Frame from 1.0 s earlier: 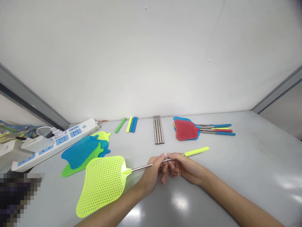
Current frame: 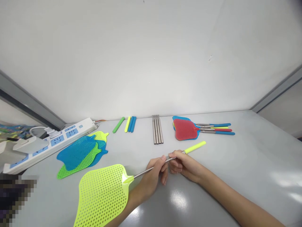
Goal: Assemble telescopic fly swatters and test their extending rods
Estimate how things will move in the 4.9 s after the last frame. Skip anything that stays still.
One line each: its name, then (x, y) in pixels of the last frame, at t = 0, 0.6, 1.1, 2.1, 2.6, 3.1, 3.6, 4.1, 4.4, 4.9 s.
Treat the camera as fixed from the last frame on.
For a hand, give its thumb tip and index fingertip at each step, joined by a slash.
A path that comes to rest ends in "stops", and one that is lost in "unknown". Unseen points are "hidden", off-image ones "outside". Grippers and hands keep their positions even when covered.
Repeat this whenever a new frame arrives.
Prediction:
neon yellow telescopic fly swatter: (141, 174) (143, 173) (145, 172) (144, 172) (130, 178) (136, 172) stops
right hand: (171, 155)/(179, 167) (173, 153)/(183, 160) (179, 148)/(189, 154) (177, 147)/(189, 157) (167, 158)/(173, 176) (168, 160)/(171, 179) (168, 159)/(172, 177) (169, 158)/(173, 176) (169, 156)/(173, 176) (170, 154)/(172, 175)

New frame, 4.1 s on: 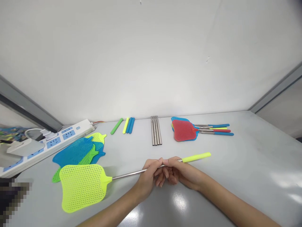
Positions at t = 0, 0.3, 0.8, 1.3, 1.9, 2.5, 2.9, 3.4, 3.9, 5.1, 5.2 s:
neon yellow telescopic fly swatter: (133, 173) (133, 173) (132, 175) (131, 176) (130, 176) (132, 175) (135, 175) (135, 173) (134, 170) stops
left hand: (161, 158)/(167, 179) (161, 159)/(167, 178) (162, 159)/(167, 178) (162, 160)/(166, 178) (162, 159)/(167, 177) (162, 159)/(165, 176) (162, 159)/(155, 174) (160, 157)/(151, 174) (159, 156)/(152, 174) (164, 160)/(167, 171) (164, 160)/(166, 171)
right hand: (166, 159)/(170, 179) (167, 158)/(170, 178) (168, 156)/(170, 177) (169, 154)/(170, 177) (170, 153)/(169, 176) (166, 161)/(173, 173) (170, 157)/(179, 165) (172, 155)/(181, 164) (171, 155)/(178, 167) (169, 158)/(173, 171) (169, 158)/(173, 171)

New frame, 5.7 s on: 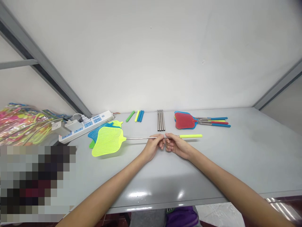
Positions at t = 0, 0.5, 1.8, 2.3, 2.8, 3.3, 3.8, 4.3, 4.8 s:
left hand: (164, 136)/(165, 143) (164, 135)/(166, 143) (161, 132)/(166, 141) (159, 130)/(166, 140) (163, 134)/(164, 139) (162, 133)/(164, 143) (163, 134)/(156, 142) (162, 133)/(154, 140) (157, 132)/(149, 139)
right hand: (167, 135)/(171, 143) (167, 134)/(171, 143) (167, 133)/(169, 142) (168, 132)/(169, 141) (168, 133)/(169, 140) (168, 133)/(169, 142) (168, 135)/(174, 139) (169, 134)/(176, 138) (171, 133)/(177, 136)

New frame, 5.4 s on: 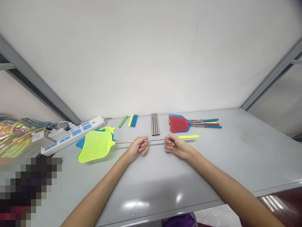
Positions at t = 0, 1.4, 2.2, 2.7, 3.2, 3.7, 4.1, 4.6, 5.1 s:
neon yellow telescopic fly swatter: (134, 142) (135, 142) (136, 141) (136, 141) (136, 143) (130, 151) (129, 151) (132, 147) (134, 145)
left hand: (148, 138)/(140, 146) (147, 138)/(145, 149) (148, 137)/(147, 148) (148, 136)/(147, 147) (151, 138)/(149, 149) (158, 142)/(162, 152) (159, 142)/(157, 156) (158, 142)/(150, 151) (157, 140)/(149, 149)
right hand: (166, 138)/(172, 142) (167, 137)/(171, 141) (167, 137)/(172, 142) (167, 136)/(171, 141) (166, 136)/(170, 143) (161, 141)/(163, 151) (160, 143)/(165, 151) (162, 142)/(167, 148) (163, 140)/(168, 145)

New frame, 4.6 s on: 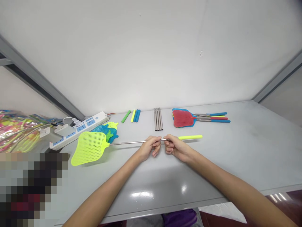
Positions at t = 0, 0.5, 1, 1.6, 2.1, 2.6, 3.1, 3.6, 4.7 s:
neon yellow telescopic fly swatter: (134, 143) (136, 141) (136, 140) (133, 139) (133, 138) (132, 136) (133, 136) stops
left hand: (161, 137)/(153, 147) (160, 135)/(151, 144) (157, 134)/(149, 143) (152, 134)/(143, 142) (150, 134)/(142, 142) (151, 132)/(143, 142) (151, 132)/(148, 140) (150, 132)/(155, 133) (151, 132)/(156, 128)
right hand: (165, 138)/(170, 144) (166, 136)/(172, 140) (168, 134)/(173, 139) (170, 133)/(175, 137) (170, 133)/(176, 137) (170, 131)/(173, 138) (170, 130)/(168, 134) (170, 129)/(163, 128) (169, 129)/(164, 128)

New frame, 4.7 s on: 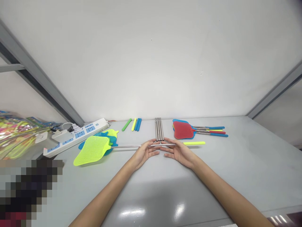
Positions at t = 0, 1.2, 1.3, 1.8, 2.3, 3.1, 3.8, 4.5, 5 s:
neon yellow telescopic fly swatter: (137, 146) (138, 146) (139, 146) (139, 146) (137, 147) (139, 145) (136, 147) (123, 156) (125, 154)
left hand: (153, 142)/(158, 139) (153, 141)/(158, 139) (153, 141)/(158, 139) (152, 141)/(157, 140) (151, 141)/(155, 140) (153, 141)/(156, 136) (152, 142)/(157, 142) (163, 151)/(163, 166) (162, 150)/(158, 162)
right hand: (172, 140)/(166, 139) (172, 140)/(166, 138) (173, 140)/(167, 137) (172, 141)/(167, 137) (172, 140)/(166, 139) (173, 140)/(168, 144) (171, 141)/(173, 149) (165, 149)/(168, 161) (164, 152)/(172, 160)

